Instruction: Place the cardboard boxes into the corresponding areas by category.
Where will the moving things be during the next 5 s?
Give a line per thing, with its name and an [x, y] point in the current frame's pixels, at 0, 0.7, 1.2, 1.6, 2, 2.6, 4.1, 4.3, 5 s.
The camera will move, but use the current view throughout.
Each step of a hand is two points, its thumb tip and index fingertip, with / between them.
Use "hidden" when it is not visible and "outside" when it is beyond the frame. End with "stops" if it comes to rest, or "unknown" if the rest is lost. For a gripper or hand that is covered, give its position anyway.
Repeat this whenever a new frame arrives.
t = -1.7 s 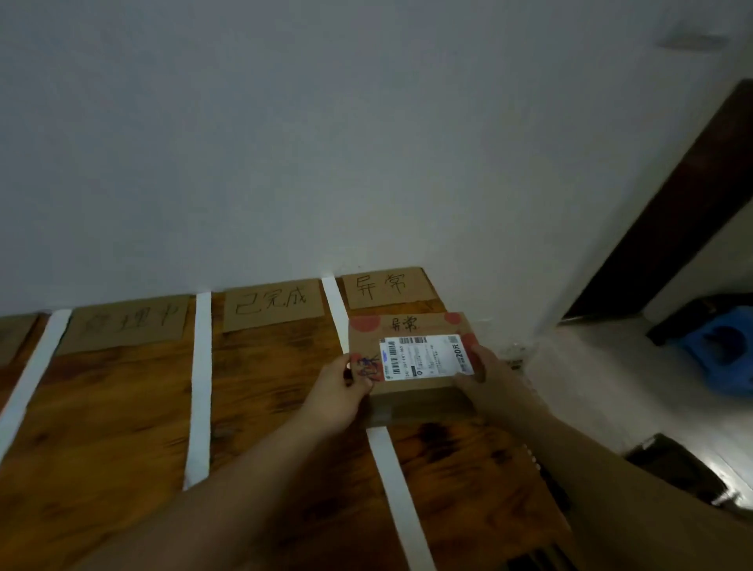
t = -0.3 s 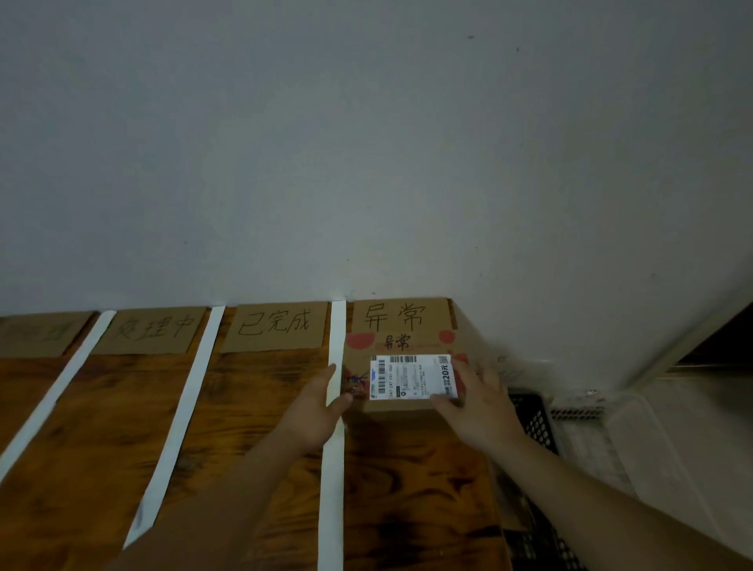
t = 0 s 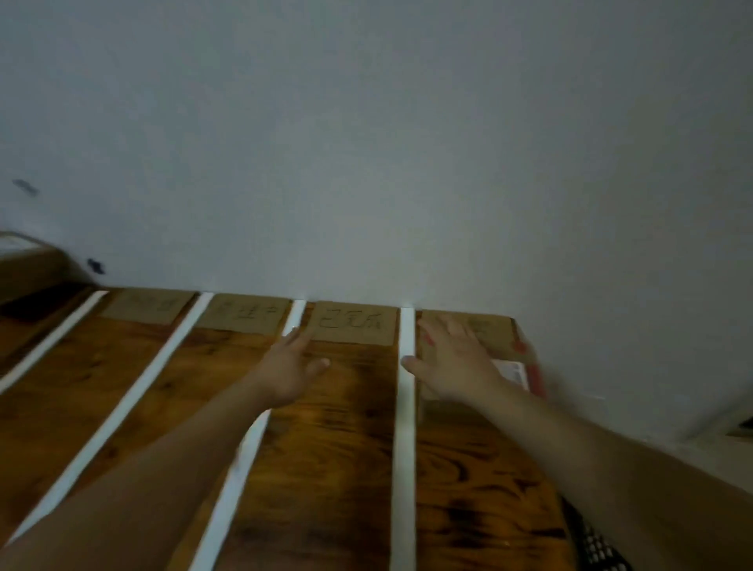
left hand: [329, 354]/[313, 322] outside outside outside outside outside outside outside outside
right hand: [400, 353]/[419, 313] outside outside outside outside outside outside outside outside

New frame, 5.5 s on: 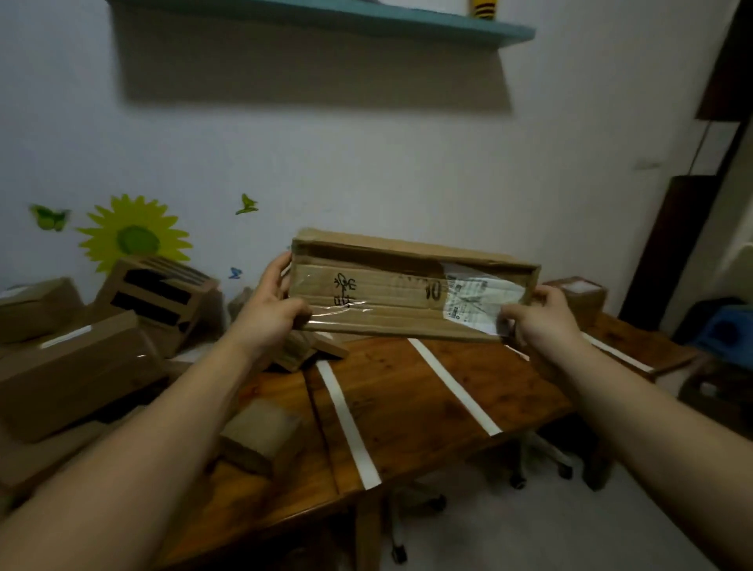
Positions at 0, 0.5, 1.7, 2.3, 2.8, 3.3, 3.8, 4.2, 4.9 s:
long cardboard box with fragile marking: [412, 287] [580, 294] [669, 258] [635, 259] [615, 284] [634, 307] [609, 313] [604, 313] [596, 316]
left hand: [306, 309]/[301, 252] [514, 275]/[501, 236] [667, 267]/[650, 250] [604, 260]/[600, 258] [589, 281]/[577, 279] [616, 310]/[598, 304] [594, 313]/[577, 306] [592, 311]/[571, 305] [563, 300]/[537, 300]
right hand: [499, 317]/[524, 287] [665, 305]/[681, 293] [688, 246]/[682, 254] [677, 244]/[682, 241] [653, 271]/[655, 275] [663, 295]/[664, 293] [636, 305]/[631, 301] [632, 303]/[626, 299] [586, 275]/[570, 269]

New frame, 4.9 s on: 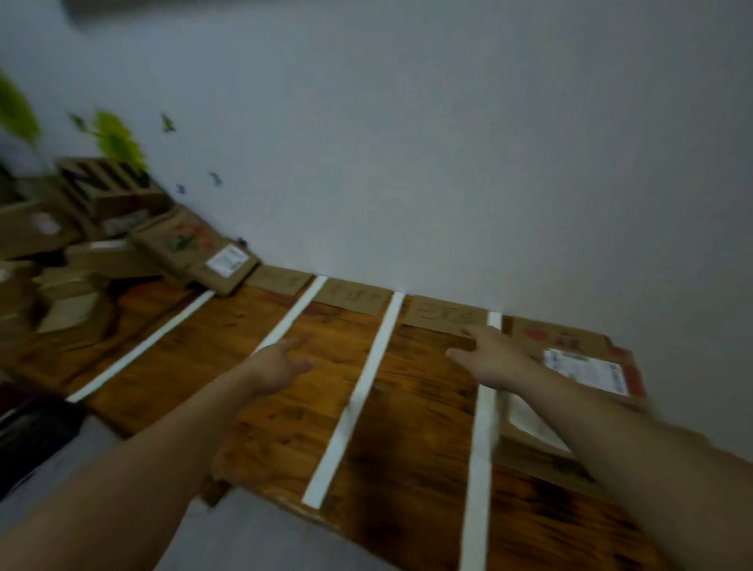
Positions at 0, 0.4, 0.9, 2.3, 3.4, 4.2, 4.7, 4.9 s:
small flat cardboard box with white label: [226, 266] [226, 266] [226, 266] [221, 260] [202, 221] [369, 302] [408, 306] [409, 352]
left hand: [312, 359]/[298, 337] [47, 341]/[39, 315] [12, 299]/[9, 282] [190, 262]/[192, 259] [134, 245]/[151, 222] [309, 307]/[327, 284] [359, 319]/[369, 293] [371, 362]/[379, 341]
right hand: [444, 347]/[461, 323] [177, 331]/[210, 300] [129, 288]/[146, 273] [201, 277]/[217, 273] [156, 250]/[174, 224] [351, 331]/[372, 310] [403, 336]/[423, 308] [413, 380]/[427, 348]

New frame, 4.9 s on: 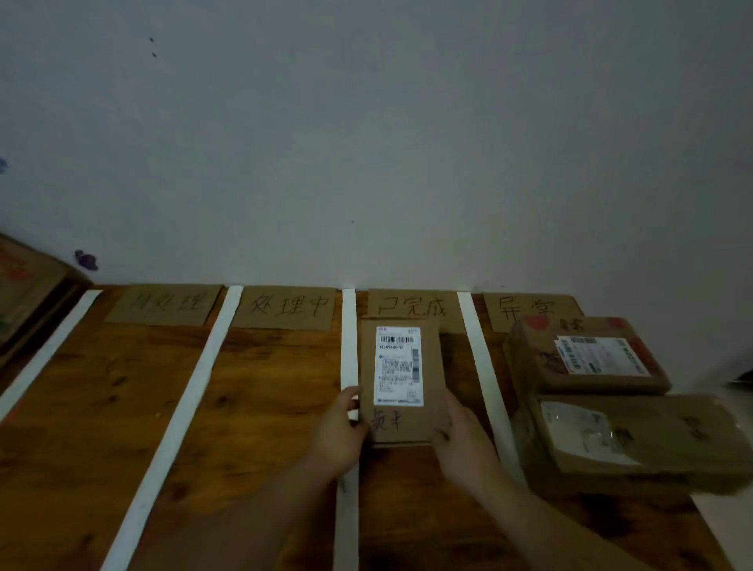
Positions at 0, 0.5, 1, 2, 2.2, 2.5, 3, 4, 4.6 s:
square box with red and green print marked 9817: [33, 294] [33, 294] [33, 294] [33, 294] [20, 284] [54, 294] [78, 286] [80, 260] [118, 274]
left hand: [367, 419]/[367, 383] [379, 443]/[379, 399] [354, 418]/[339, 377] outside outside outside outside outside outside
right hand: [431, 428]/[435, 378] [425, 433]/[428, 396] [409, 409]/[416, 376] outside outside outside outside outside outside

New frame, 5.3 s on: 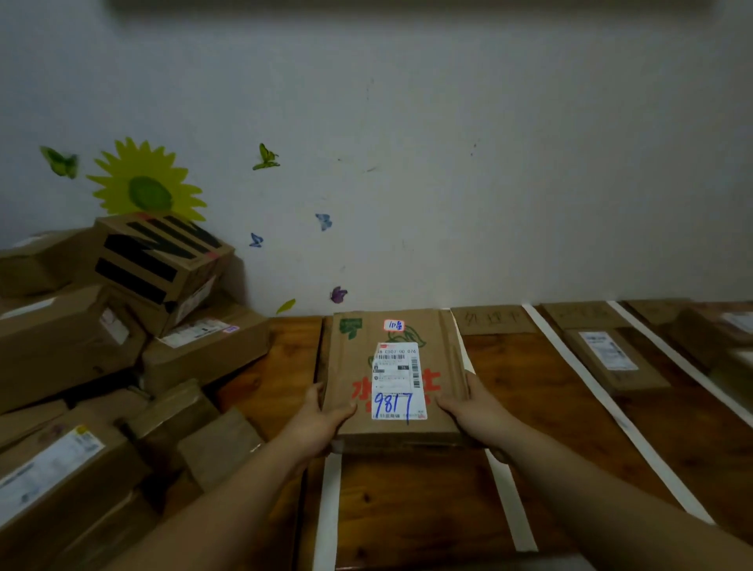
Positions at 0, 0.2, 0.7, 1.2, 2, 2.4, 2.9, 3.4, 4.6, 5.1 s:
square box with red and green print marked 9817: [397, 379] [402, 397] [478, 377] [539, 395] [532, 371] [526, 363] stops
cardboard box with yellow-cornered label: [59, 483] [59, 483] [59, 483] [59, 483] [59, 483] [59, 483] [59, 483] [41, 484] [341, 366] outside
left hand: [358, 400]/[328, 381] [363, 417]/[336, 393] [452, 401]/[418, 363] [535, 409]/[498, 381] [513, 373]/[481, 350] [377, 386]/[341, 362] [94, 495]/[43, 466] outside [285, 393]/[281, 328] outside
right hand: [429, 391]/[448, 370] [434, 412]/[457, 391] [517, 392]/[534, 372] [580, 398]/[589, 388] [564, 375]/[563, 355] [444, 351]/[439, 332] [234, 438]/[256, 394] [84, 442]/[109, 434] [414, 385]/[433, 345] outside

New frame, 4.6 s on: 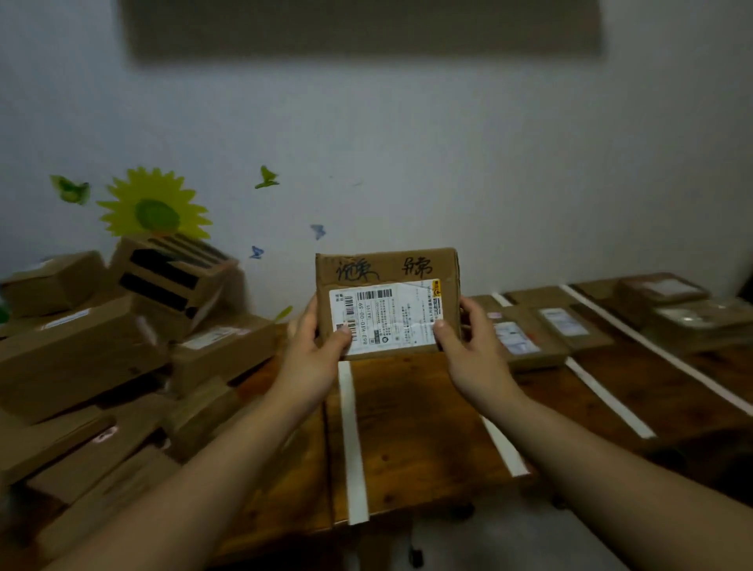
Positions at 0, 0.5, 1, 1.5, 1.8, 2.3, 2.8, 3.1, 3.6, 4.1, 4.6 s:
cardboard box with yellow-cornered label: [388, 303] [740, 309] outside outside [750, 274] [749, 277] outside outside outside outside hidden
left hand: [353, 323]/[341, 283] [682, 326]/[660, 282] [746, 308]/[733, 286] [738, 286]/[716, 269] [728, 285]/[710, 272] [725, 289]/[707, 276] [731, 291]/[697, 281] [733, 295]/[698, 282] [720, 287]/[685, 275] [630, 307]/[587, 294] [459, 402]/[407, 397]
right hand: [435, 317]/[444, 292] outside outside outside outside [751, 290]/[734, 282] outside/[731, 281] [752, 292]/[733, 283] [748, 278]/[726, 270] [659, 283]/[633, 276] [496, 334]/[469, 322]

